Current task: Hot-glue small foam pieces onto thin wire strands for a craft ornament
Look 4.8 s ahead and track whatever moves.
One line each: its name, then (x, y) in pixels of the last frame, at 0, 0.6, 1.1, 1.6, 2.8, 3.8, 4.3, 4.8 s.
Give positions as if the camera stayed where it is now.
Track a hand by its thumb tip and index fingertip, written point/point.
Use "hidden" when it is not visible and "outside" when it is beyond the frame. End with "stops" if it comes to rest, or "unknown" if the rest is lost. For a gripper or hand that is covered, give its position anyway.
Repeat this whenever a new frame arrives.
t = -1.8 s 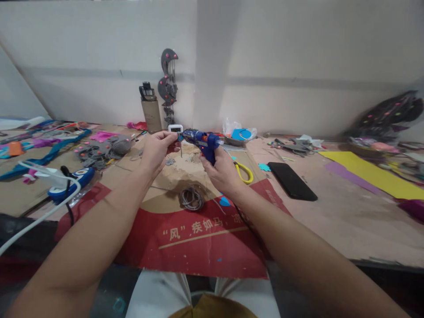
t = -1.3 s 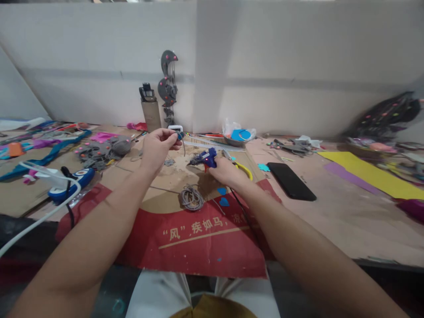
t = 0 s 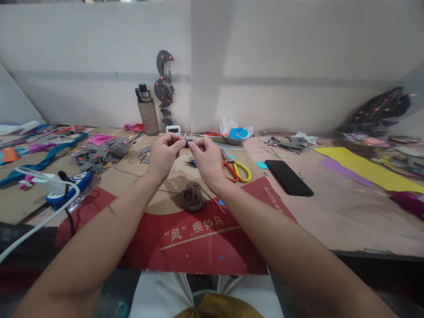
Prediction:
blue hot glue gun: (193, 163) (193, 163) (193, 163) (193, 163) (193, 163) (207, 167) (210, 141) (202, 135)
small blue foam piece on wire strand: (186, 141) (192, 145) (190, 148) (194, 147) (167, 139) (170, 141) (172, 136) (174, 134)
left hand: (185, 141)/(183, 143) (191, 143)/(192, 145) (191, 147)/(190, 148) (194, 146)/(192, 148) (168, 135)/(168, 139) (170, 140)/(168, 142) (172, 135)/(170, 136) (173, 134)/(171, 137)
right hand: (190, 141)/(192, 148) (195, 143)/(194, 146) (192, 146)/(193, 150) (195, 145)/(192, 148) (200, 149)/(200, 146) (211, 156)/(212, 155) (210, 157)/(208, 153) (200, 154)/(198, 146)

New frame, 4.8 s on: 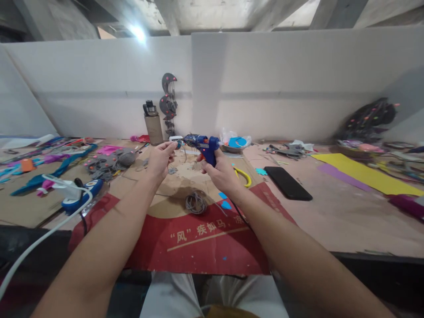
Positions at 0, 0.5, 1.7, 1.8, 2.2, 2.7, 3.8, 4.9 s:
blue hot glue gun: (205, 144) (203, 146) (204, 145) (204, 145) (204, 144) (204, 145) (204, 144) (200, 169)
small blue foam piece on wire strand: (179, 143) (178, 144) (180, 143) (181, 143) (181, 142) (181, 142) (181, 143) (189, 146)
left hand: (178, 144)/(177, 146) (179, 143)/(177, 144) (181, 143)/(180, 144) (181, 143)/(180, 144) (181, 143)/(180, 143) (181, 143)/(180, 143) (181, 143)/(180, 143) (188, 146)/(186, 147)
right hand: (203, 161)/(201, 154) (201, 162)/(199, 156) (202, 161)/(200, 153) (201, 161)/(200, 152) (202, 160)/(200, 153) (202, 161)/(199, 153) (202, 160)/(199, 152) (195, 156)/(203, 149)

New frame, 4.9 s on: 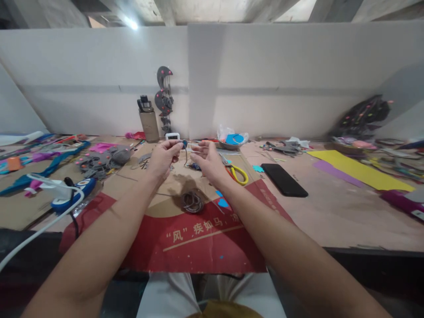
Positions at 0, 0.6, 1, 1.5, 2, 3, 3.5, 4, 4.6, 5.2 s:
blue hot glue gun: (196, 166) (196, 166) (196, 166) (196, 166) (196, 166) (196, 166) (204, 167) (202, 143) (198, 145) (198, 145)
small blue foam piece on wire strand: (185, 143) (190, 149) (190, 151) (191, 150) (190, 150) (187, 148) (172, 139) (171, 143) stops
left hand: (184, 144)/(182, 145) (190, 148)/(188, 151) (191, 150)/(190, 152) (190, 150)/(188, 152) (190, 150)/(188, 152) (188, 149)/(185, 150) (172, 140)/(170, 140) (171, 143)/(170, 143) (173, 143)/(172, 145) (174, 144)/(173, 145)
right hand: (192, 154)/(199, 146) (194, 149)/(195, 150) (195, 149)/(195, 149) (195, 151)/(195, 152) (194, 153)/(193, 154) (191, 159)/(189, 160) (208, 174)/(210, 171) (202, 157)/(202, 145) (201, 161)/(196, 150) (201, 162)/(196, 149)

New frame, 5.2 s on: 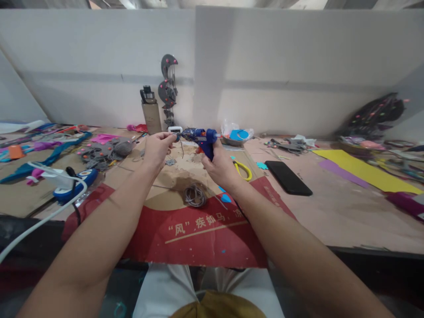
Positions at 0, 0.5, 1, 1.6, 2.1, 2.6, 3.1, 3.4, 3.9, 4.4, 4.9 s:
blue hot glue gun: (203, 138) (201, 139) (203, 137) (208, 136) (211, 160) stops
small blue foam piece on wire strand: (178, 136) (176, 135) (177, 135) (174, 134) (184, 138) (195, 144) (197, 146) (197, 148) stops
left hand: (178, 136)/(176, 137) (177, 134)/(175, 136) (177, 136)/(176, 137) (174, 133)/(172, 134) (184, 137)/(182, 139) (194, 143)/(192, 146) (197, 146)/(195, 150) (197, 147)/(195, 150) (198, 151)/(201, 150) (199, 155)/(200, 156) (196, 150)/(196, 150)
right hand: (205, 156)/(201, 143) (204, 157)/(199, 147) (205, 156)/(201, 145) (208, 155)/(204, 144) (211, 154)/(217, 151) (200, 147)/(200, 148) (201, 145)/(202, 147) (201, 145)/(200, 145) (205, 147)/(203, 148) (202, 152)/(200, 153) (201, 151)/(200, 153)

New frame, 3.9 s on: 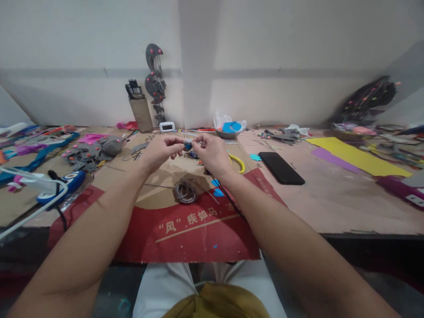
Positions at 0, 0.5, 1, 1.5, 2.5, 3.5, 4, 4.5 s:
left hand: (186, 147)/(190, 145) (188, 151)/(190, 152) (184, 145)/(184, 146) (187, 142)/(184, 143) (190, 142)/(187, 144) (189, 144)/(188, 144) (184, 136)/(189, 141) (190, 143)/(191, 142)

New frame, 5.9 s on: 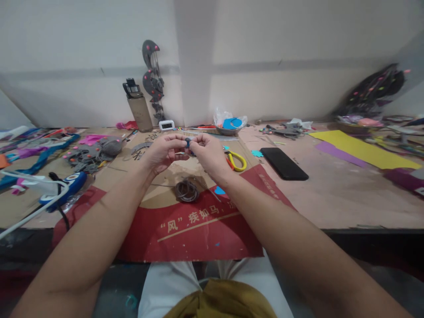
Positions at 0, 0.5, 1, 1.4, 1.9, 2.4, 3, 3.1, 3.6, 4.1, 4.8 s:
left hand: (188, 144)/(189, 141) (190, 141)/(190, 140) (189, 140)/(190, 139) (189, 139)/(188, 137) (189, 138)/(189, 138) (187, 138)/(187, 136) (187, 137)/(186, 137) (187, 137)/(186, 137) (185, 136)/(183, 134) (189, 140)/(190, 139) (187, 137)/(184, 138)
right hand: (191, 143)/(191, 147) (192, 141)/(193, 146) (193, 141)/(193, 139) (193, 141)/(191, 137) (193, 141)/(187, 137) (194, 139)/(189, 136) (192, 144)/(183, 136) (192, 144)/(183, 136) (191, 140)/(191, 133) (192, 138)/(191, 141) (192, 138)/(193, 143)

